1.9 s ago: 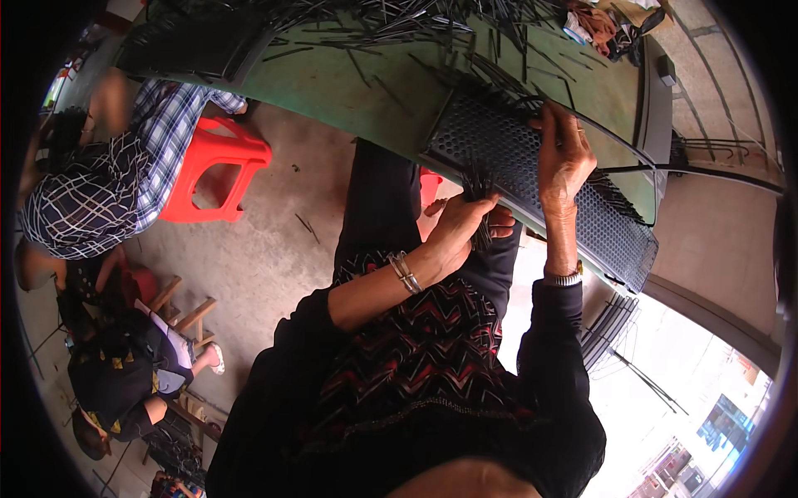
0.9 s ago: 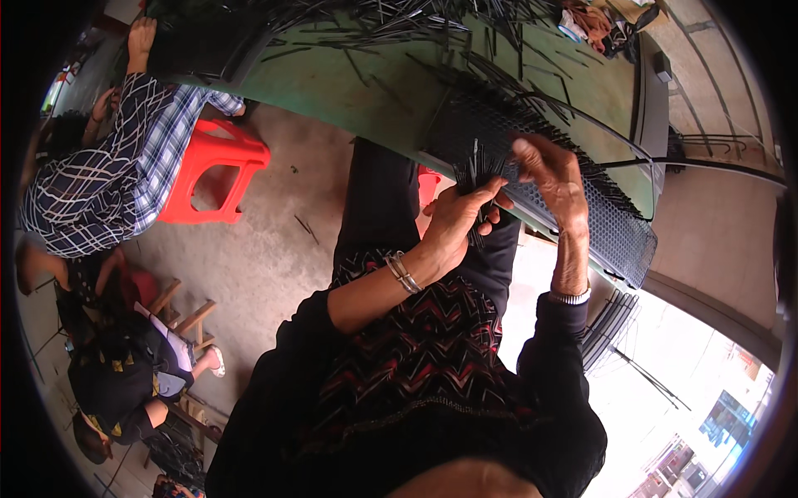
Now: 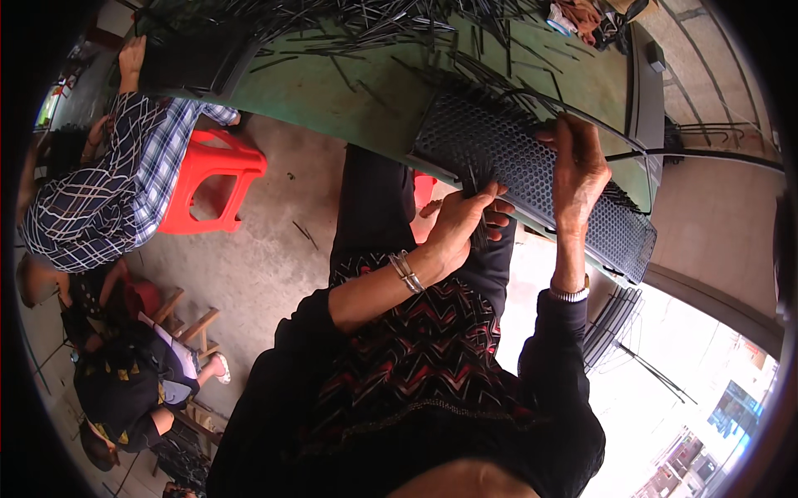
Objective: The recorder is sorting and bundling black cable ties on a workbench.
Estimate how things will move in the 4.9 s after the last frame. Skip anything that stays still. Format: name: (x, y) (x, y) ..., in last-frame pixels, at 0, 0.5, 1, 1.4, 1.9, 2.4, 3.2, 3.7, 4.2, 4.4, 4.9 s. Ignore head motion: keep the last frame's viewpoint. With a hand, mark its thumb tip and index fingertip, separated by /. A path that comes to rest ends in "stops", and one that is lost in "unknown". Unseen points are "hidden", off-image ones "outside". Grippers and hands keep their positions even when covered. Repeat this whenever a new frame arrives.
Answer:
bundle of black cable ties: (476, 193) (475, 195) (473, 189) (470, 191) (476, 185) (476, 186) (475, 188) (464, 182) (450, 173) stops
left hand: (491, 183)/(503, 194) (489, 188)/(499, 198) (486, 182)/(498, 194) (487, 182)/(498, 193) (494, 185)/(501, 194) (500, 187)/(501, 199) (492, 182)/(499, 194) (486, 175)/(493, 188) (466, 166)/(473, 184) (461, 166)/(468, 185) (465, 181)/(476, 185)
right hand: (561, 126)/(558, 119) (551, 117)/(552, 108) (533, 114)/(532, 102) (514, 156)/(516, 145) (570, 128)/(566, 122) (530, 140)/(534, 128) (539, 130)/(543, 122) (502, 162)/(500, 160) (502, 140)/(497, 139) (517, 100)/(514, 97) (501, 89)/(502, 84)

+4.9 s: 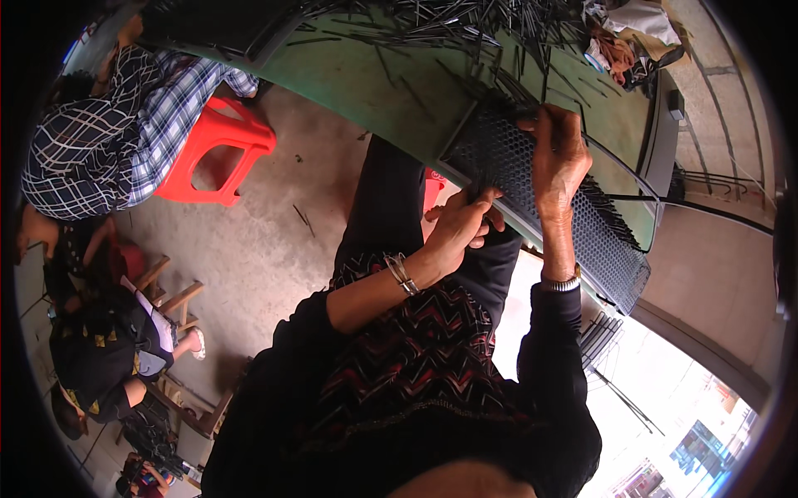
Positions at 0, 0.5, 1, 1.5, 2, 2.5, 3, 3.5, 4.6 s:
left hand: (492, 196)/(500, 202) (491, 193)/(496, 201) (489, 189)/(495, 197) (490, 185)/(499, 188) (494, 185)/(495, 191) (491, 180)/(492, 187) (495, 184)/(500, 197) (501, 188)/(503, 211) (507, 196)/(506, 211)
right hand: (544, 116)/(545, 111) (542, 116)/(544, 110) (534, 113)/(534, 106) (519, 110)/(517, 97) (517, 104)/(518, 96) (508, 139)/(511, 130) (511, 165)/(505, 161) (558, 124)/(556, 119) (523, 170)/(516, 170)

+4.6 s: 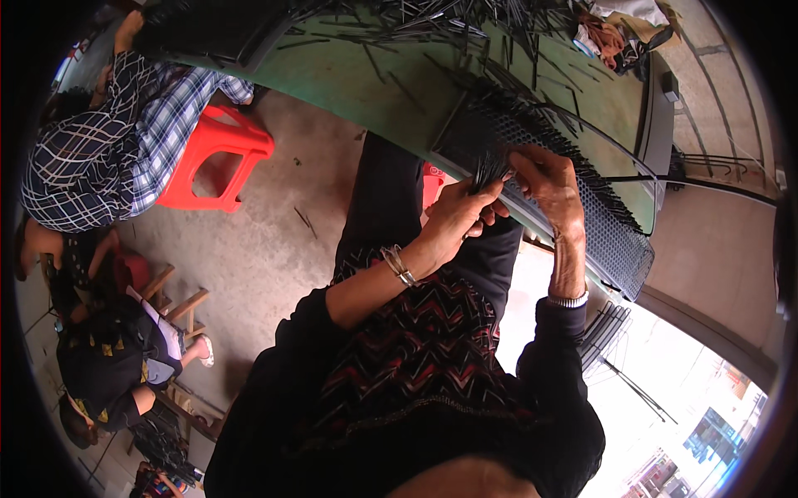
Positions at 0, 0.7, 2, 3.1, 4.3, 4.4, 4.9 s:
left hand: (501, 182)/(501, 198) (487, 172)/(495, 190) (496, 182)/(508, 196) (504, 184)/(512, 197) stops
right hand: (516, 156)/(509, 156) (559, 132)/(553, 130) (530, 110)/(528, 100) (570, 128)/(568, 117) (550, 125)/(547, 111) (550, 125)/(547, 111) (538, 131)/(539, 112)

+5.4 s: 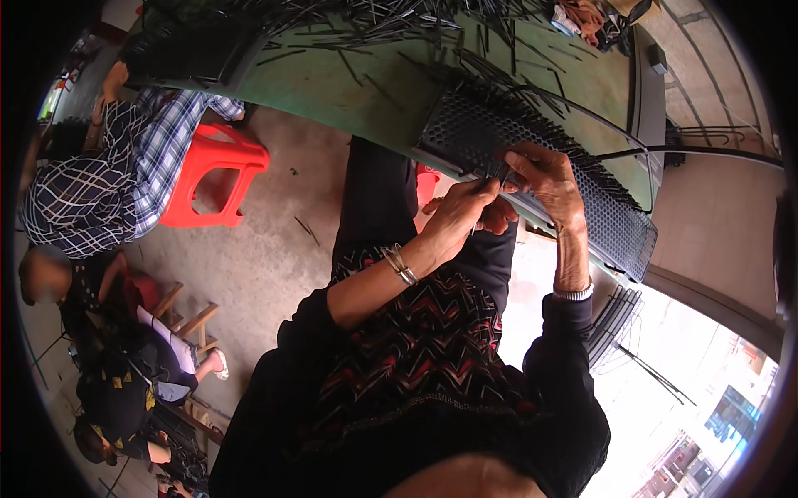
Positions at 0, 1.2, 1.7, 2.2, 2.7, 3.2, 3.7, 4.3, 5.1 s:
bundle of black cable ties: (487, 178) (488, 182) (493, 179) (500, 182) (502, 182) (498, 178) (506, 187) hidden hidden
left hand: (496, 178)/(513, 194) (498, 181)/(511, 201) (503, 181)/(518, 201) (511, 190)/(521, 212) (510, 189)/(521, 212) (506, 187)/(518, 208) (521, 187)/(523, 194) (463, 155)/(477, 170) (399, 31)/(405, 42)
right hand: (508, 157)/(504, 156) (555, 120)/(552, 106) (533, 112)/(531, 94) (534, 117)/(534, 107) (533, 115)/(534, 108) (529, 107)/(537, 99) (534, 157)/(530, 150) (540, 126)/(543, 117) outside

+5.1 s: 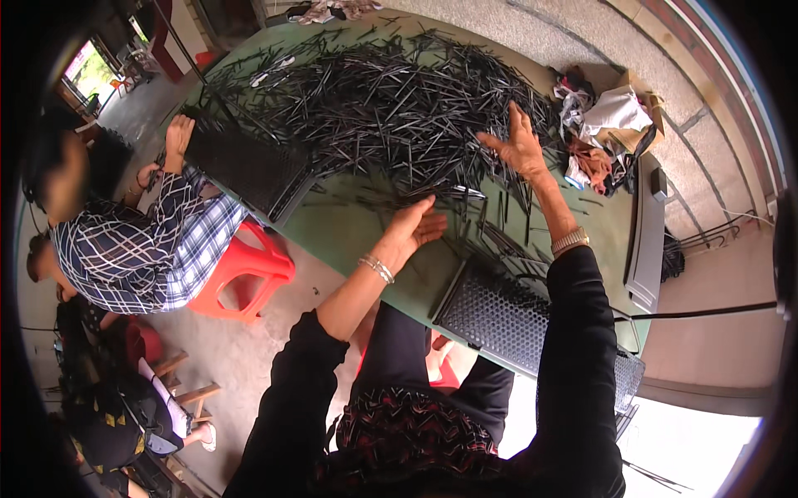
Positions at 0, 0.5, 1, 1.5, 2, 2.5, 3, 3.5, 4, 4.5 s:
left hand: (433, 195)/(437, 203) (422, 181)/(428, 190) (431, 175)/(438, 180) (431, 196)/(447, 198) (431, 234)/(443, 233) (452, 206)/(456, 209) (454, 187)/(466, 191) (463, 173)/(473, 175) (462, 161)/(470, 161) (438, 143)/(453, 146)
right hand: (480, 141)/(514, 104) (446, 131)/(462, 92) (457, 139)/(466, 115) (458, 210)/(453, 195) (480, 144)/(486, 132) (471, 193)/(473, 178) (462, 188)/(465, 184) (474, 182)/(471, 179) (472, 179)/(473, 171) (466, 220)/(486, 149)

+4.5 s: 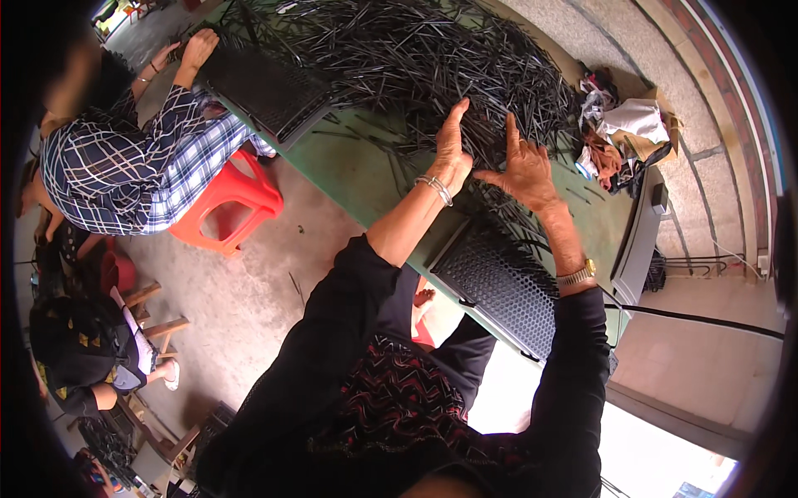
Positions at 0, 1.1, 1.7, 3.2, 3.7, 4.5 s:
bundle of black cable ties: hidden (437, 125) (437, 155) (445, 156) (433, 160) (442, 159)
left hand: (463, 99)/(476, 106) (420, 89)/(428, 96) (431, 121)/(433, 127) (452, 174)/(444, 157) (450, 145)/(453, 149) (454, 174)/(444, 152)
right hand: (476, 178)/(509, 115) (528, 171)/(534, 165) (473, 134)/(478, 139) (454, 124)/(452, 130) (537, 98)/(521, 104) (453, 120)/(442, 135)

